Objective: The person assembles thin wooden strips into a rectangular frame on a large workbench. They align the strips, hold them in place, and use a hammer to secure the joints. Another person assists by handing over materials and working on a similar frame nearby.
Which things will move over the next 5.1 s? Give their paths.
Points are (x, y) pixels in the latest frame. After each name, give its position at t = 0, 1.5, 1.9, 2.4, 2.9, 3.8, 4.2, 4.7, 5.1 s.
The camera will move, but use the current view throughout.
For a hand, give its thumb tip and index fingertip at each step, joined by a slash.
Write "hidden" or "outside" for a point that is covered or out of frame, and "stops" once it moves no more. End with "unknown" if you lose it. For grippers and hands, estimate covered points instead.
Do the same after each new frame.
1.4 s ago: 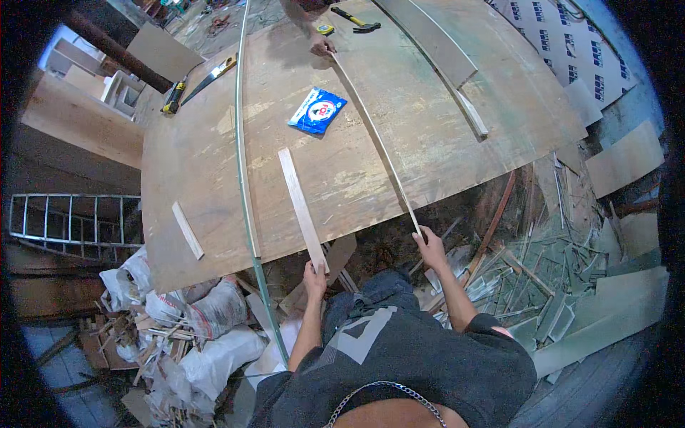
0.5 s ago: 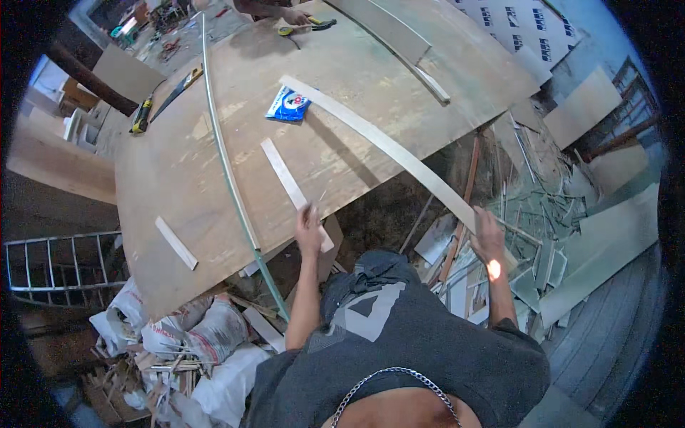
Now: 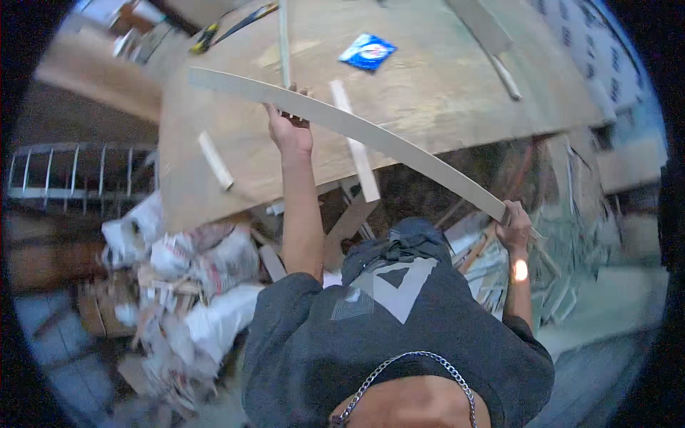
long thin wooden strip: (375, 137) (344, 305) (333, 309) (332, 316) (328, 289) (368, 197) (402, 115) (405, 119) (378, 147)
left hand: (260, 102)/(280, 89) (373, 392)/(370, 389) (353, 383)/(356, 380) (352, 390)/(349, 374) (344, 380)/(337, 365) (253, 243)/(248, 231) (329, 86)/(331, 79) (327, 81)/(339, 80) (290, 125)/(302, 121)
right hand: (502, 222)/(506, 203) (304, 207)/(308, 204) (302, 198)/(305, 199) (302, 194)/(308, 199) (305, 192)/(311, 199) (484, 147)/(481, 150) (520, 174)/(515, 180) (523, 188)/(514, 190) (515, 186)/(511, 191)

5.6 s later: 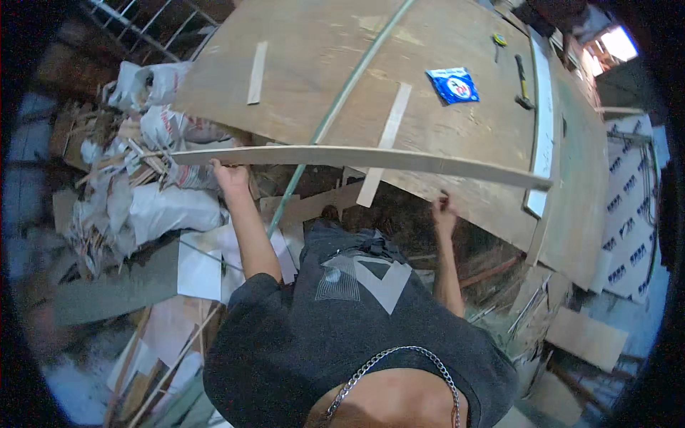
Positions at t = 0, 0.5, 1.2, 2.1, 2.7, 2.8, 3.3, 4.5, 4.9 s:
long thin wooden strip: (359, 157) (266, 108) (270, 106) (270, 106) (270, 106) (270, 106) (270, 106) (191, 176) (157, 215)
medium-length wooden strip: (386, 142) (381, 136) (371, 166) (309, 211) (309, 196) (310, 198) (360, 173) (378, 164) (393, 237)
left hand: (210, 160)/(223, 146) (210, 182)/(214, 173) (312, 192)/(314, 186) (282, 285)/(284, 278) (275, 274)/(274, 267) (274, 273)/(274, 266) (270, 276)/(271, 269) (195, 266)/(187, 262) (207, 304)/(201, 303)
right hand: (435, 198)/(442, 190) (363, 172)/(384, 149) (350, 204)/(355, 191) (299, 230)/(303, 233) (294, 215)/(299, 220) (293, 214)/(299, 220) (339, 187)/(341, 191) (347, 188)/(346, 182) (371, 250)/(378, 242)

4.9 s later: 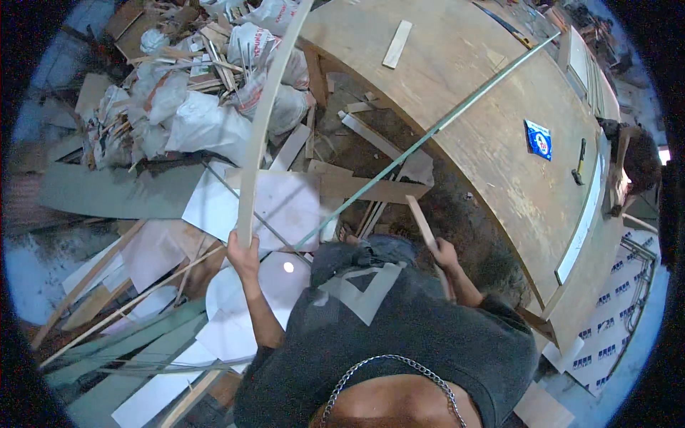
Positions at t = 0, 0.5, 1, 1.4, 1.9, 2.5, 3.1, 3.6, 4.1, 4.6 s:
long thin wooden strip: (264, 107) (259, 113) (294, 97) (315, 90) (321, 83) (330, 110) (419, 215) (410, 211) (408, 193) (404, 131)
medium-length wooden strip: (431, 244) (382, 154) (382, 154) (382, 154) (382, 154) (382, 154) (382, 154) (382, 154) hidden hidden
short wooden strip: (397, 44) (397, 44) (397, 44) (396, 46) (346, 127) (358, 142) (356, 149) stops
left hand: (255, 235)/(246, 232) (264, 238)/(257, 235) (288, 224)/(280, 220) (315, 241)/(304, 237) (315, 235)/(305, 233) (303, 269)/(296, 263) (304, 305)/(304, 294) (297, 305)/(288, 307) (302, 298)/(297, 290) (310, 263)/(311, 230)
right hand: (430, 244)/(435, 240) (426, 188)/(428, 185) (431, 136)/(432, 137) (384, 61)/(399, 56) (359, 138)/(361, 124) (384, 127)/(385, 124) (490, 172)/(464, 160) (431, 188)/(426, 185) (420, 183)/(422, 174) (429, 158)/(429, 141)

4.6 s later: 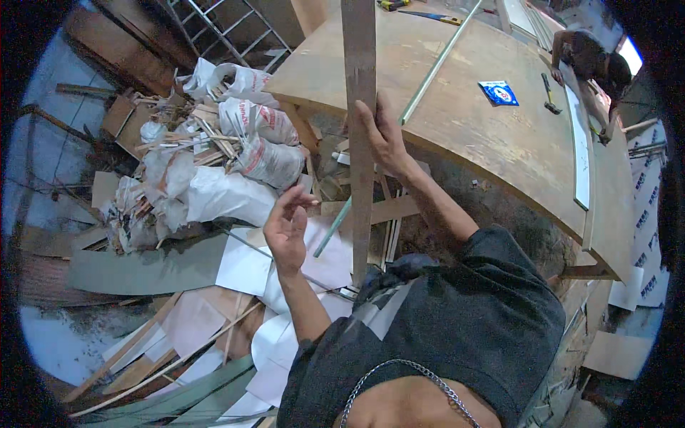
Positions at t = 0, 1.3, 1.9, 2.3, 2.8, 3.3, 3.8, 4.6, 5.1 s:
long thin wooden strip: (361, 118) (346, 246) (348, 243) (358, 242) (347, 241) (346, 245) (331, 249) (339, 235) (372, 210)
left hand: (306, 210)/(304, 191) (264, 336)/(270, 326) (307, 320)/(313, 321) (316, 320)/(320, 319) (305, 312)/(310, 311) (302, 309)/(311, 313) (295, 301)/(300, 302) (295, 281)/(303, 275) (314, 283)/(320, 276)
right hand: (360, 105)/(359, 99) (383, 195)/(394, 188) (369, 184)/(382, 173) (372, 185)/(386, 172) (366, 183)/(381, 172) (366, 181)/(383, 168) (364, 177)/(377, 164) (369, 168)/(388, 157) (378, 177)/(398, 161)

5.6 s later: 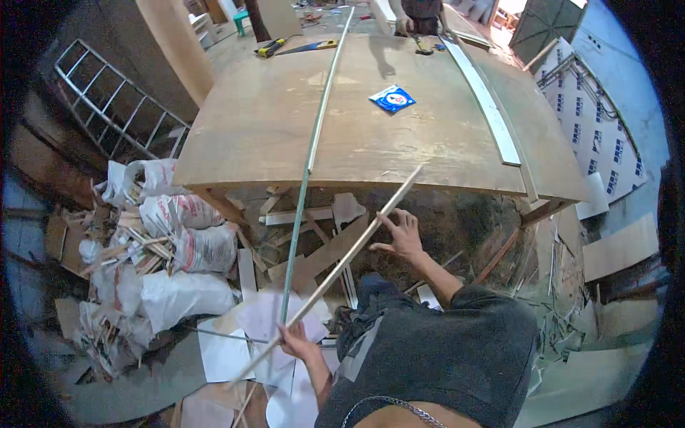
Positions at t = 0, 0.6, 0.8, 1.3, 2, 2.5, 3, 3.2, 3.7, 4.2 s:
long thin wooden strip: (337, 270) (360, 153) (370, 96) (363, 93) (413, 102) (430, 2) stops
left hand: (279, 323)/(283, 322) (344, 108)/(341, 115) (376, 82)/(376, 83) (359, 88)/(361, 89) (397, 177)/(395, 171) (389, 186)/(386, 170) (389, 182)/(386, 172) (387, 174)/(378, 170) (387, 171)/(374, 158) (390, 165)/(376, 154)
right hand: (376, 245)/(384, 211) (442, 180)/(448, 169) (448, 139)/(455, 133) (424, 72)/(438, 63) (420, 94)/(415, 95) (438, 152)/(436, 158) (432, 298)/(433, 310) (441, 283)/(442, 294) (485, 256)/(482, 264) (455, 296)/(454, 294)

